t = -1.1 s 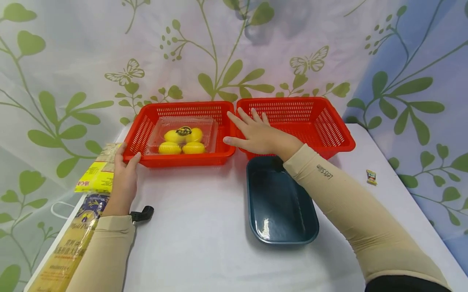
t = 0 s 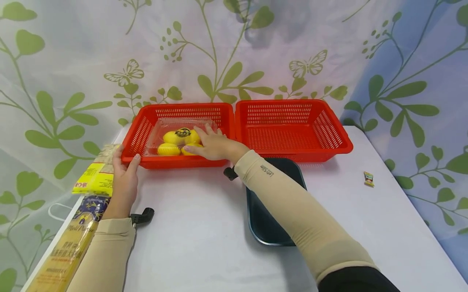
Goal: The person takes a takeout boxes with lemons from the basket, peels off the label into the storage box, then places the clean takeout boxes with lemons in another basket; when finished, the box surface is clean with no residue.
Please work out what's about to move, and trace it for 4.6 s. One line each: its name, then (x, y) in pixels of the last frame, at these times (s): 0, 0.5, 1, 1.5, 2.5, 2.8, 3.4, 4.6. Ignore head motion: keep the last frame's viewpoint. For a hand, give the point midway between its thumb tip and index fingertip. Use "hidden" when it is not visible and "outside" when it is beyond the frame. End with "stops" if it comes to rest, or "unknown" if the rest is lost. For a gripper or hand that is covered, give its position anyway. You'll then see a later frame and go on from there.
clear plastic box of lemons: (181, 139) (181, 139) (180, 138) (181, 139) (178, 137) (178, 137) (177, 136) (178, 129)
black and gold label sticker: (183, 132) (183, 132) (183, 132) (183, 132) (180, 131) (180, 130) (179, 128) (180, 119)
right hand: (192, 137) (196, 134) (201, 133) (204, 130) (201, 129) (202, 128) (202, 125) (208, 118)

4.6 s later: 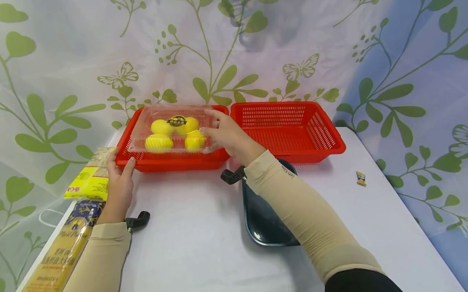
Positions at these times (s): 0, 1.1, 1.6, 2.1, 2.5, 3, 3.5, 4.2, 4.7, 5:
clear plastic box of lemons: (173, 131) (173, 144) (171, 160) (179, 181) (182, 193) (186, 201) stops
black and gold label sticker: (176, 121) (175, 134) (174, 148) (182, 168) (185, 180) (189, 190) (192, 195) stops
right hand: (204, 120) (207, 131) (209, 145) (217, 163) (220, 175) (222, 185) (223, 188) (221, 191) stops

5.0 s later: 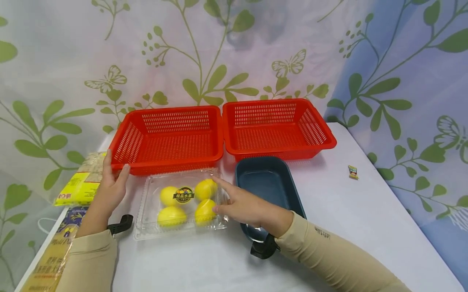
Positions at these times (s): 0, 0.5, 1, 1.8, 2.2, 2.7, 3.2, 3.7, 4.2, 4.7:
left hand: (120, 157) (146, 182) (156, 191) stops
right hand: (214, 192) (213, 192) (214, 193) (213, 192) (214, 190) (205, 183) (186, 191) stops

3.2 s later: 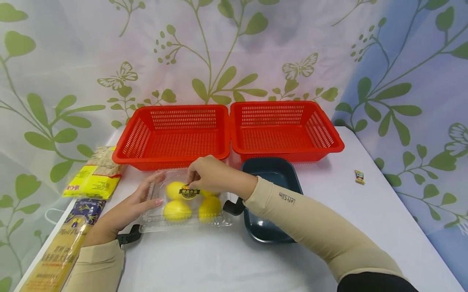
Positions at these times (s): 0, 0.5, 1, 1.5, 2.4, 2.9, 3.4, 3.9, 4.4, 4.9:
black and gold label sticker: (189, 191) (189, 192) (188, 192) (189, 194) (233, 185) (269, 192) stops
right hand: (192, 188) (191, 189) (192, 190) (192, 189) (241, 179) (272, 187) (270, 186) (270, 178) (291, 160) (310, 153)

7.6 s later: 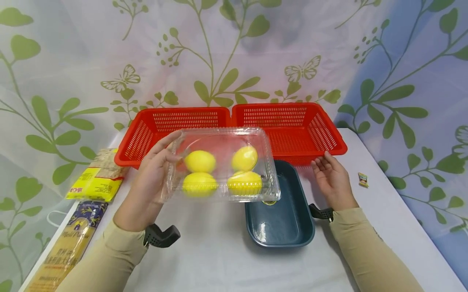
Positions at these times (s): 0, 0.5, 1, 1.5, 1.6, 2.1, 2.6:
clear plastic box of lemons: (219, 165) (249, 128) (274, 117) (278, 129) (277, 129) (276, 132) (277, 134)
left hand: (181, 142) (214, 108) (252, 93) (257, 106) (257, 108) (258, 113) (260, 115)

